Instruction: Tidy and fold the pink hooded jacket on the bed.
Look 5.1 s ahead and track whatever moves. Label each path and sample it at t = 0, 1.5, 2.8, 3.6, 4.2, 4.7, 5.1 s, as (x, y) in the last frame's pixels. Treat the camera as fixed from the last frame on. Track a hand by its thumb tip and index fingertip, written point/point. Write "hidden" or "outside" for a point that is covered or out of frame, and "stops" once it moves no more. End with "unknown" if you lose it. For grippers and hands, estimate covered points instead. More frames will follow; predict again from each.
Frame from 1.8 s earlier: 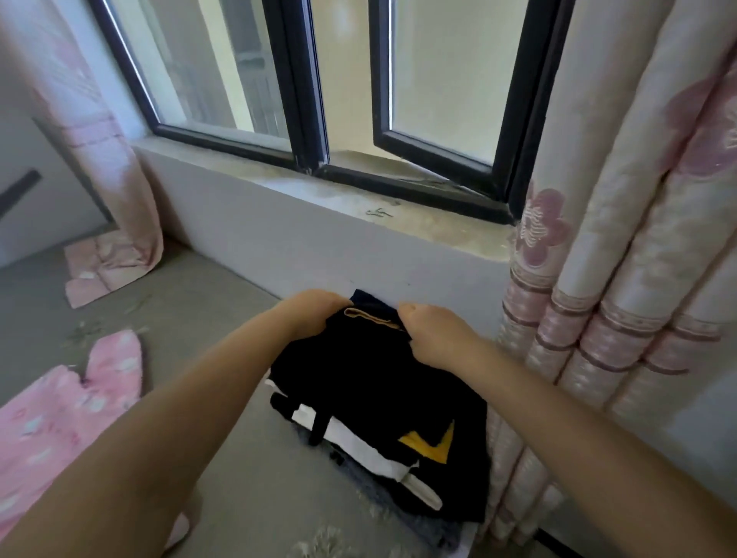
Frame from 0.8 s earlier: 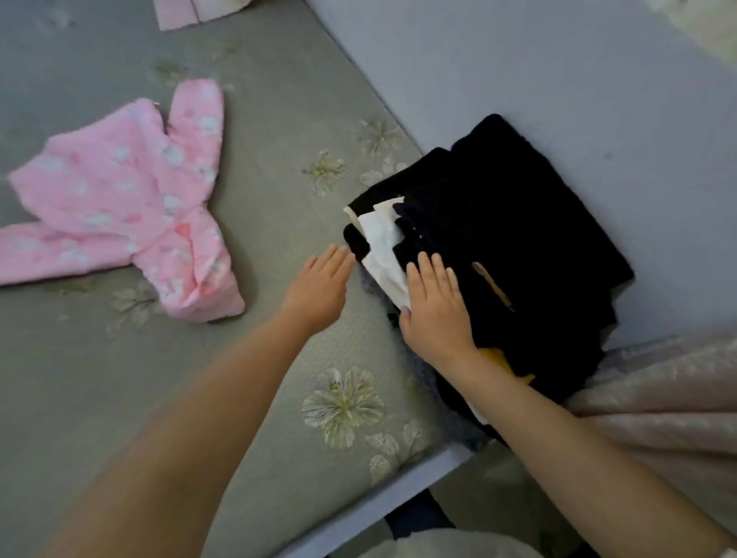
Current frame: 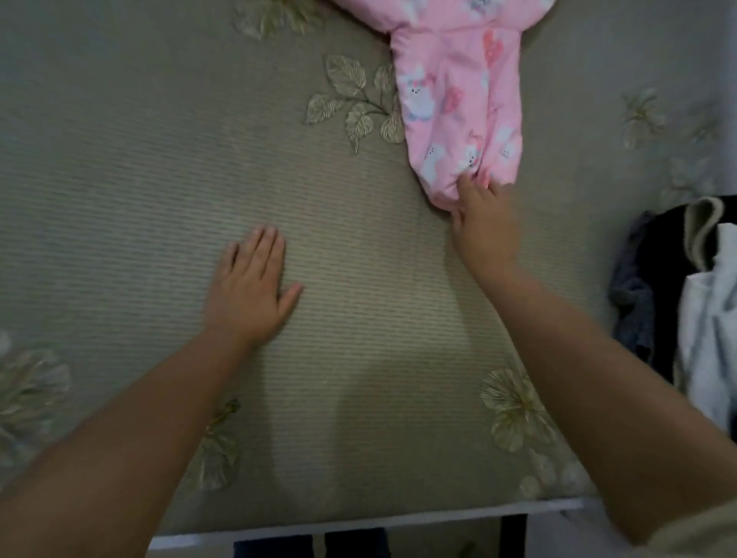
pink hooded jacket: (455, 58) (497, 257) (466, 339) hidden (253, 205) (263, 188) (263, 188)
left hand: (300, 282)/(273, 237) (451, 281)/(460, 312) (369, 446)/(347, 424) unknown
right hand: (463, 205)/(466, 171) (685, 277)/(674, 251) (694, 291)/(653, 256) unknown

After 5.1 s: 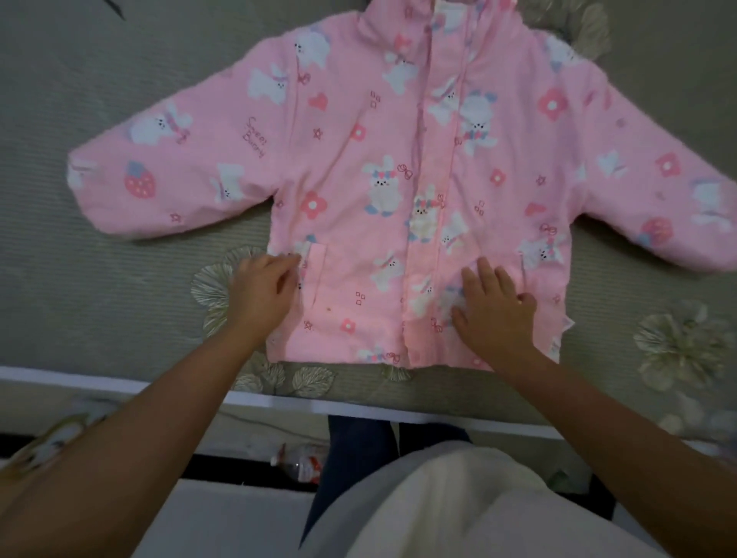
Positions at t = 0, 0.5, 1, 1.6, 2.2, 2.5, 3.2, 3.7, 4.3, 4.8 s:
pink hooded jacket: (420, 190) (425, 199) (438, 191) (443, 186) (430, 168) (432, 147) (418, 191) (423, 206) (435, 263) (411, 322)
left hand: (292, 263)/(294, 245) (219, 165)/(204, 183) (412, 194)/(414, 156) (388, 177)/(383, 152) (392, 47)/(371, 3) (386, 53)/(359, 37) outside (417, 168)/(414, 105) (382, 290)/(378, 294) (391, 338)/(382, 282)
right hand: (453, 302)/(467, 263) (395, 219)/(388, 181) (613, 238)/(596, 251) (467, 172)/(465, 114) outside outside (534, 138)/(509, 139) (464, 71)/(474, 9) (506, 279)/(486, 250) (473, 383)/(462, 359)

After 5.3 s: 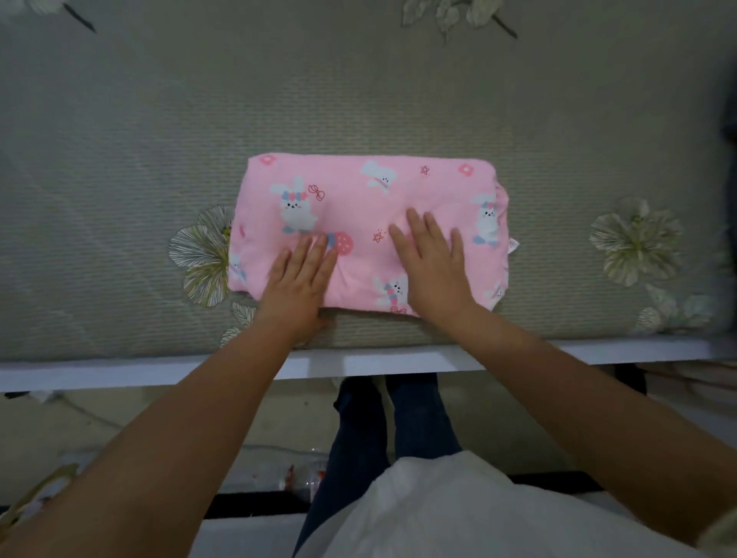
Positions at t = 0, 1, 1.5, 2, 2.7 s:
pink hooded jacket: (371, 234) (367, 175) (568, 206) outside outside
left hand: (336, 312)/(331, 241) (314, 266)/(320, 209) (491, 198)/(496, 177) outside outside
right hand: (415, 272)/(398, 224) (412, 216)/(404, 206) (623, 244)/(597, 214) outside outside

